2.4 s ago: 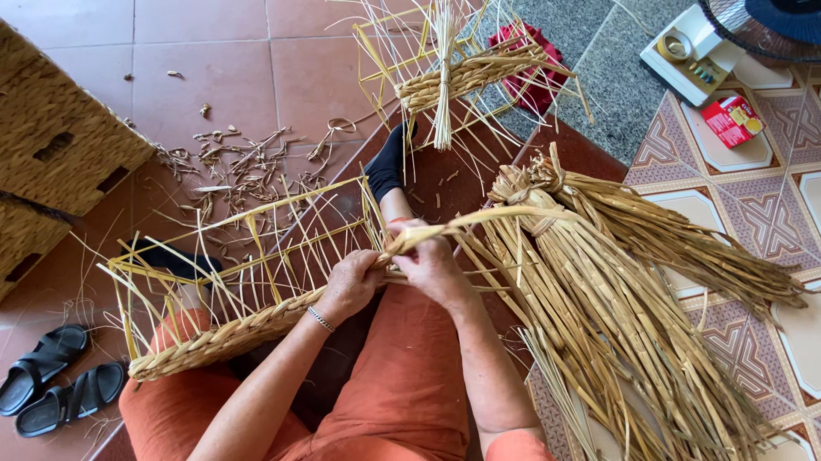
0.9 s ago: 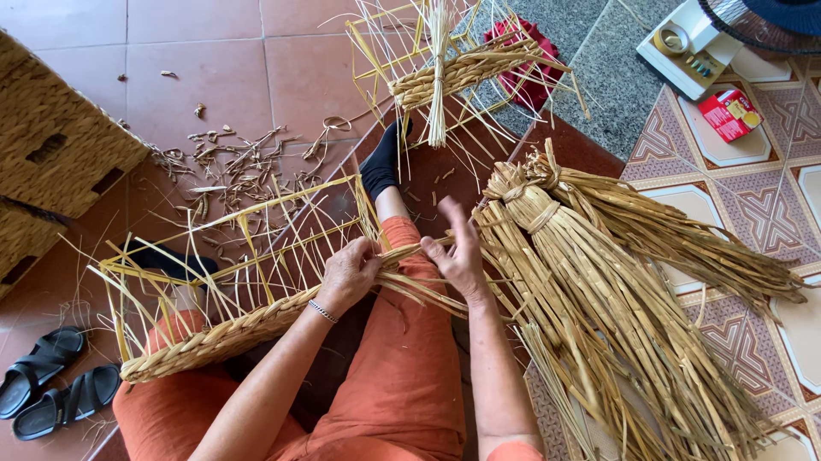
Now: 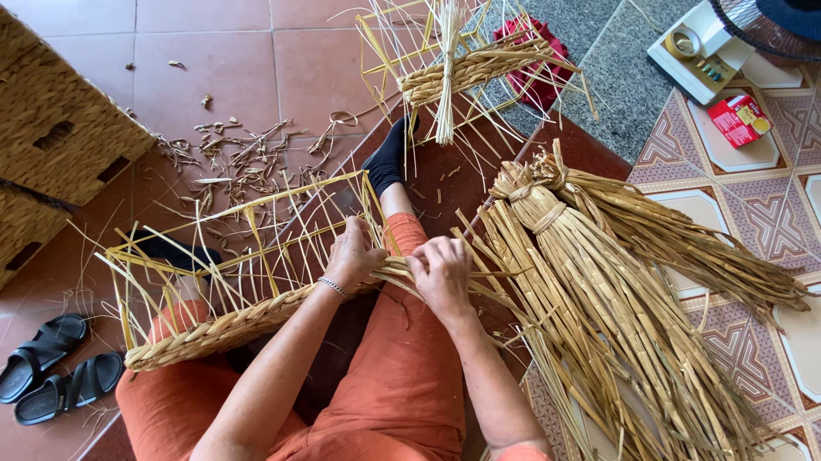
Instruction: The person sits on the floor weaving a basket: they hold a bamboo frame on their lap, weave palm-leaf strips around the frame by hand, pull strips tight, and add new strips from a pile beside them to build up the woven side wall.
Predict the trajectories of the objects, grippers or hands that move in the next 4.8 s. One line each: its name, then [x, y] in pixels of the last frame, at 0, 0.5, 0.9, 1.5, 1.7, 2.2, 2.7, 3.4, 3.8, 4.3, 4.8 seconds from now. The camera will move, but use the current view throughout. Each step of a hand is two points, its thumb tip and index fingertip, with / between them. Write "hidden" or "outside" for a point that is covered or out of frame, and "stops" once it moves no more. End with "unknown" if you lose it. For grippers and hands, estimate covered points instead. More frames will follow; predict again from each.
left hand: [387, 251]/[366, 227] [385, 247]/[388, 239] [388, 272]/[393, 260] [383, 260]/[375, 254] [382, 269]/[376, 260] [374, 264]/[375, 246] [376, 254]/[381, 243] [379, 245]/[368, 245] [385, 257]/[378, 265] [370, 279]/[369, 255] [382, 278]/[385, 267]
right hand: [408, 252]/[419, 255] [416, 283]/[407, 277] [406, 259]/[409, 255] [383, 234]/[379, 232] [384, 238]/[377, 233] [391, 233]/[386, 225] [381, 232]/[369, 231] [378, 239]/[372, 228] [380, 242]/[364, 223] [391, 244]/[382, 233] [399, 230]/[393, 235]

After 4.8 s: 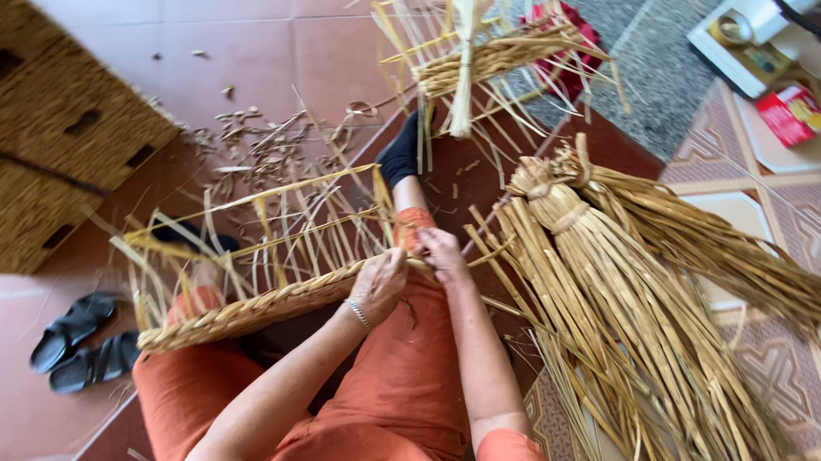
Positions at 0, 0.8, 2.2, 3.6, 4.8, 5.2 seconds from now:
partly woven rectangular basket frame: [259, 259] [262, 256] [238, 264] [278, 209] [311, 215] [302, 210]
long dried palm-leaf strip: hidden hidden hidden [531, 323] [291, 271] [373, 159]
left hand: [397, 271]/[400, 259] [391, 259]/[394, 248] [398, 242]/[380, 243] [194, 257]/[199, 266] [236, 290]/[238, 269] [254, 268]/[254, 252]
right hand: [416, 224]/[409, 228] [495, 233]/[483, 231] [425, 294]/[416, 284] [487, 252]/[488, 240] [248, 337]/[231, 326] [253, 267]/[257, 269]

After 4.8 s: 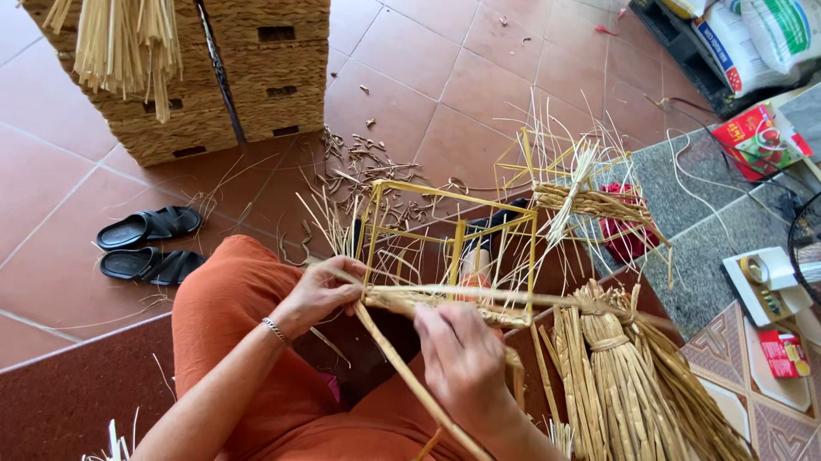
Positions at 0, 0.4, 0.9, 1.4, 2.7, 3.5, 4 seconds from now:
long dried palm-leaf strip: [488, 295] [534, 247] [507, 251] [506, 269] [507, 128] [500, 139] [425, 91]
left hand: [360, 284]/[366, 268] [377, 274]/[381, 262] [369, 275]/[373, 275] [372, 282]/[379, 279] [376, 287]/[391, 280] [380, 282]/[393, 280] [371, 274]/[376, 287]
right hand: [420, 324]/[424, 311] [409, 275]/[413, 278] [393, 282]/[394, 279] [382, 356]/[400, 320] [395, 292]/[401, 272] [405, 301]/[424, 281] [409, 307]/[407, 296]

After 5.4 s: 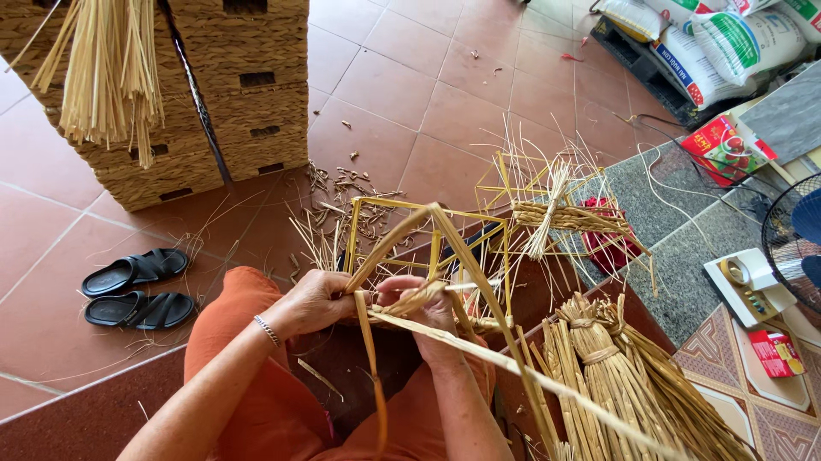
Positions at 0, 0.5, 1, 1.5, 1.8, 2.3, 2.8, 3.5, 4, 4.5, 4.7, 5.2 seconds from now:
long dried palm-leaf strip: [526, 374] [431, 392] [421, 418] [437, 404] [436, 413] [375, 434] [387, 421] [374, 422] [373, 427] [380, 422] stops
left hand: [365, 300]/[365, 301] [366, 296]/[366, 292] [371, 297]/[364, 294] [364, 300]/[354, 295] [369, 303]/[360, 295] [366, 319]/[369, 306] [367, 325]/[365, 316] [363, 336]/[360, 330] [356, 334]/[365, 322] [359, 322]/[354, 317] [359, 326]/[351, 319] [370, 302]/[364, 297]
right hand: [406, 297]/[395, 290] [417, 321]/[408, 277] [402, 352]/[367, 338] [355, 387]/[360, 362] [383, 346]/[389, 333] [368, 350]/[368, 317] [439, 320]/[454, 299] [395, 302]/[398, 300] [366, 327]/[374, 319] [401, 327]/[404, 316] [386, 338]/[402, 325] [377, 336]/[387, 340]

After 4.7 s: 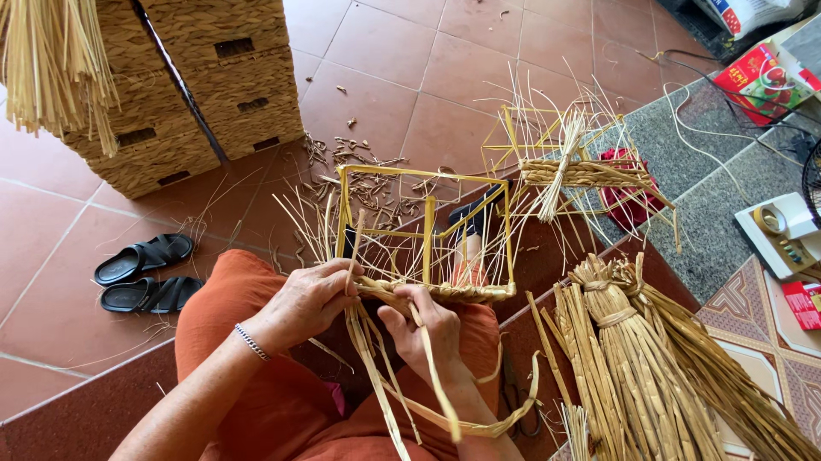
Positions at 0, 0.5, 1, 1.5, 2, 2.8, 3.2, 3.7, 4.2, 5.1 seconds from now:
partly woven rectangular basket frame: [423, 237] [428, 238] [425, 240] [426, 233] [425, 235] [422, 248] [426, 247] [428, 248] [426, 254] [424, 255]
long dried palm-leaf strip: [382, 400] [386, 399] [388, 404] [391, 380] [400, 382] [419, 396] [429, 393] [419, 414] [410, 415] [419, 415]
left hand: [354, 301]/[344, 294] [366, 274]/[360, 270] [370, 276]/[372, 268] [372, 267]/[363, 258] [342, 287]/[349, 265] [336, 293]/[343, 288] [348, 300]/[347, 294] [352, 318]/[367, 300] [364, 303]/[370, 295] [364, 308]/[377, 287]
right hand: [384, 310]/[400, 296] [373, 309]/[384, 313] [412, 315]/[404, 309] [381, 281]/[404, 263] [350, 305]/[370, 274] [360, 310]/[367, 292] [367, 307]/[368, 294] [378, 321]/[384, 309] [383, 327]/[396, 314] [416, 303]/[415, 287]

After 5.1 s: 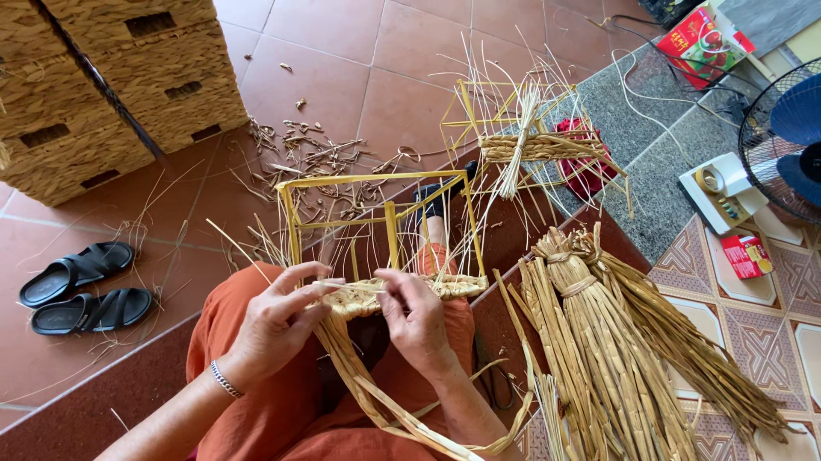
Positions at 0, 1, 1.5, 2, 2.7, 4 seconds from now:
long dried palm-leaf strip: [391, 407] [390, 406] [391, 402] [391, 398] [394, 428] [475, 350]
left hand: [327, 307]/[338, 284] [382, 304]/[360, 296] [351, 295]/[347, 293] [349, 294]/[348, 288] [370, 286]/[368, 284] [347, 321]/[382, 286]
right hand: [380, 294]/[379, 278] [405, 264]/[424, 230] [406, 259]/[421, 232] [411, 274]/[421, 261] [334, 365]/[348, 336] [343, 389]/[347, 355]

